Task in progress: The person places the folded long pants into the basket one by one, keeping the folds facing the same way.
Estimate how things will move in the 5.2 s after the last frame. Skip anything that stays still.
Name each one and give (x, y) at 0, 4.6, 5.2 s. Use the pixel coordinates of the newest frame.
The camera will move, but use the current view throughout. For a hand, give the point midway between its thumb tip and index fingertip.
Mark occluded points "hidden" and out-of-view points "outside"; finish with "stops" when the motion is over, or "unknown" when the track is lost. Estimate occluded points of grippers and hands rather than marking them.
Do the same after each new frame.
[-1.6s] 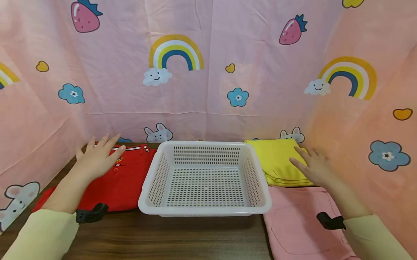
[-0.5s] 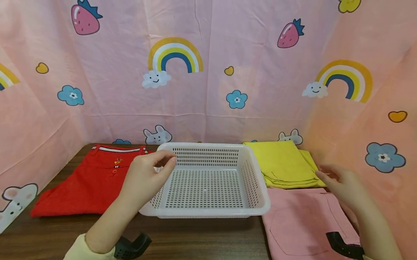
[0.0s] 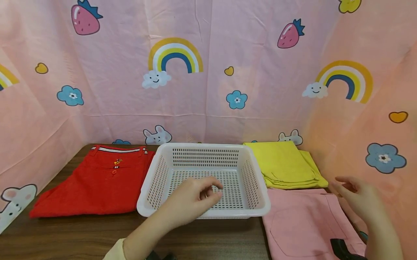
folded pink pants: (306, 224) (319, 207) (305, 196)
left hand: (215, 193) (280, 208) (264, 193)
right hand: (326, 180) (344, 193) (330, 180)

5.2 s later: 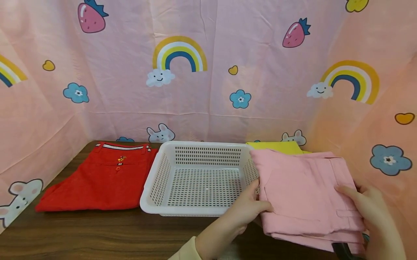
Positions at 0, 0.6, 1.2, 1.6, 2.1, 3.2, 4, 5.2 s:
folded pink pants: (308, 196) (286, 187) (262, 182) (251, 179) (234, 176) (215, 172) (211, 177) (207, 182)
left hand: (267, 192) (243, 183) (215, 175) (203, 172) (191, 169) (177, 160) (175, 169) (176, 181)
right hand: (334, 181) (309, 169) (285, 164) (276, 160) (258, 156) (239, 156) (234, 163) (230, 184)

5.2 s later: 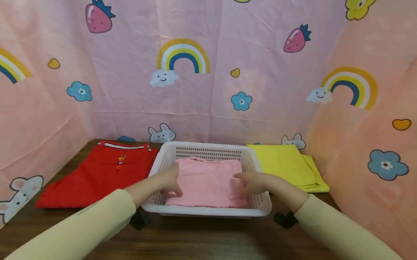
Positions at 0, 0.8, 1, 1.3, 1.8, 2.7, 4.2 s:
left hand: (176, 180) (176, 196) (176, 197) (177, 196) (170, 203) (193, 182) (252, 166)
right hand: (229, 185) (231, 203) (230, 203) (231, 201) (233, 202) (243, 184) (305, 167)

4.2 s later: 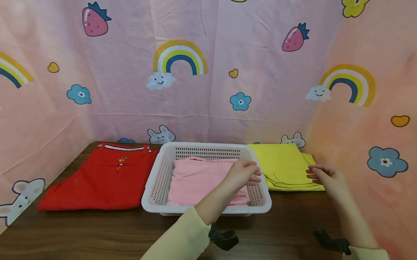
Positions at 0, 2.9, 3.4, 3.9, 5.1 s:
folded yellow pants: (285, 167) (285, 167) (287, 168) (288, 173) (293, 178)
left hand: (251, 165) (271, 192) (271, 193) (272, 190) (269, 192)
right hand: (304, 166) (322, 177) (318, 178) (317, 181) (317, 188)

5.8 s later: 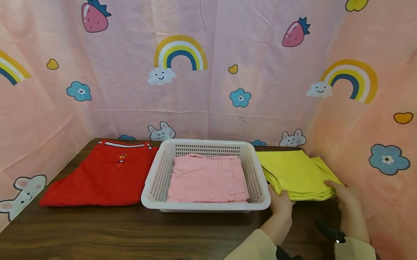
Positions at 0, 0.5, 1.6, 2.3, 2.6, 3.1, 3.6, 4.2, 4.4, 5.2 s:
folded yellow pants: (296, 175) (303, 174) (306, 159) (304, 151) (296, 149) (285, 146) (272, 147) (249, 156) (241, 157) (229, 146)
left hand: (271, 187) (281, 182) (283, 168) (277, 163) (266, 161) (246, 148) (223, 145) (208, 153) (203, 155) (198, 152)
right hand: (324, 184) (331, 178) (345, 165) (347, 156) (338, 154) (327, 151) (315, 149) (296, 143) (290, 140) (266, 137)

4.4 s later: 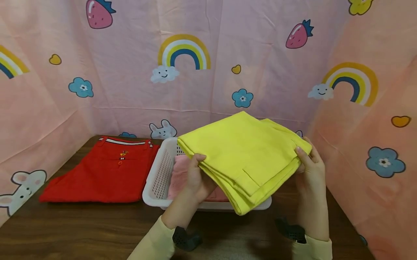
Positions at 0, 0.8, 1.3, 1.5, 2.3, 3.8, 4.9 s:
folded yellow pants: (243, 157) (231, 147) (220, 149) (222, 151) (220, 159) (210, 169) (207, 172)
left hand: (205, 154) (201, 152) (191, 151) (176, 141) (175, 144) (174, 155) (176, 168)
right hand: (292, 142) (268, 138) (255, 144) (258, 145) (253, 144) (237, 152) (231, 163)

